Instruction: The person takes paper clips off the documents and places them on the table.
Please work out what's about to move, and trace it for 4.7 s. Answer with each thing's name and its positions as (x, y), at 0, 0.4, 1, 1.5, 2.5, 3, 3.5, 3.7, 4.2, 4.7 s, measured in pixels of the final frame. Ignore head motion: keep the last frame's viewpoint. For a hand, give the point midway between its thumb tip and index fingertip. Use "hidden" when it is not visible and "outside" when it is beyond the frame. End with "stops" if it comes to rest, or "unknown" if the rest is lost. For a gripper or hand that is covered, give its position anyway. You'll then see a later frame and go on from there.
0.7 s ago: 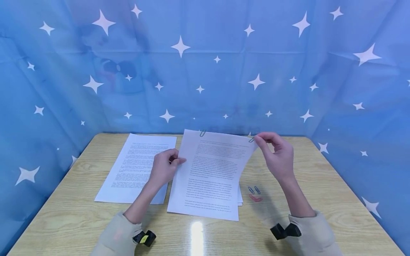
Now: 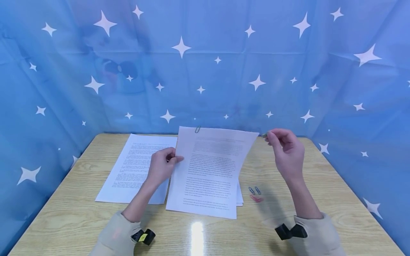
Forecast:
stack of printed white pages: (208, 172) (208, 166) (208, 164) (207, 163) (208, 163) (208, 163) (207, 164) (208, 164) stops
green paper clip: (264, 135) (266, 143) (259, 164) (254, 179) (247, 193) stops
green paper clip: (197, 129) (193, 120) (191, 119) (190, 118) (191, 118) (192, 118) (192, 119) (193, 120) (196, 122) (198, 124)
right hand: (275, 135) (274, 143) (264, 162) (256, 177) (253, 193) (256, 183) (258, 165) (256, 157) (250, 141) (237, 135)

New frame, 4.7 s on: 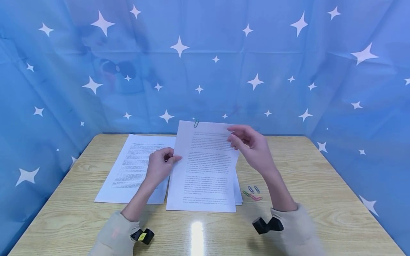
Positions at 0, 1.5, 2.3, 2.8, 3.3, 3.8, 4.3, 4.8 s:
stack of printed white pages: (205, 166) (204, 177) (204, 172) (204, 170) (204, 167) (204, 165) stops
green paper clip: (196, 124) (205, 138) (212, 135) (220, 138) (231, 143) (241, 153) (247, 166) (248, 182)
right hand: (235, 134) (213, 138) (220, 135) (228, 138) (239, 144) (248, 152) (253, 165) (253, 181)

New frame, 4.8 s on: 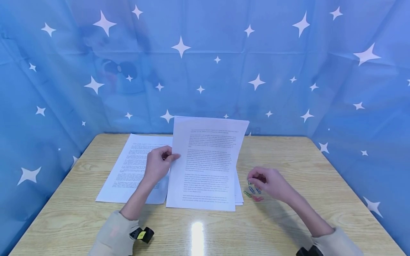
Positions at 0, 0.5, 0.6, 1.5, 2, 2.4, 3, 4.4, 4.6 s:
stack of printed white pages: (206, 163) (205, 163) (205, 162) (205, 162) (204, 161) (204, 161) (205, 160) (237, 155) (243, 155)
green paper clip: (249, 183) (248, 197) (248, 198) (250, 203) stops
left hand: (182, 157) (182, 157) (182, 157) (182, 157) (181, 157) (180, 157) (181, 157) (210, 160) (216, 159)
right hand: (254, 182) (253, 196) (253, 197) (255, 183) (255, 165) (252, 154) (242, 155) (271, 147) (277, 146)

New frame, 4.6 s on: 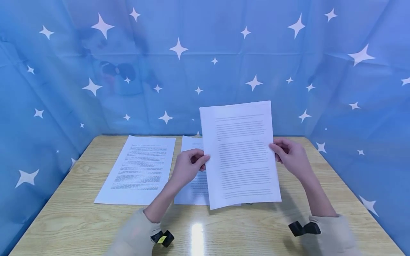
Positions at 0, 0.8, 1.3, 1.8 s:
stack of printed white pages: (240, 155) (266, 160) (278, 162) (286, 164)
left hand: (214, 159) (242, 158) (255, 162) (260, 162)
right hand: (274, 146) (298, 146) (307, 147) (313, 149)

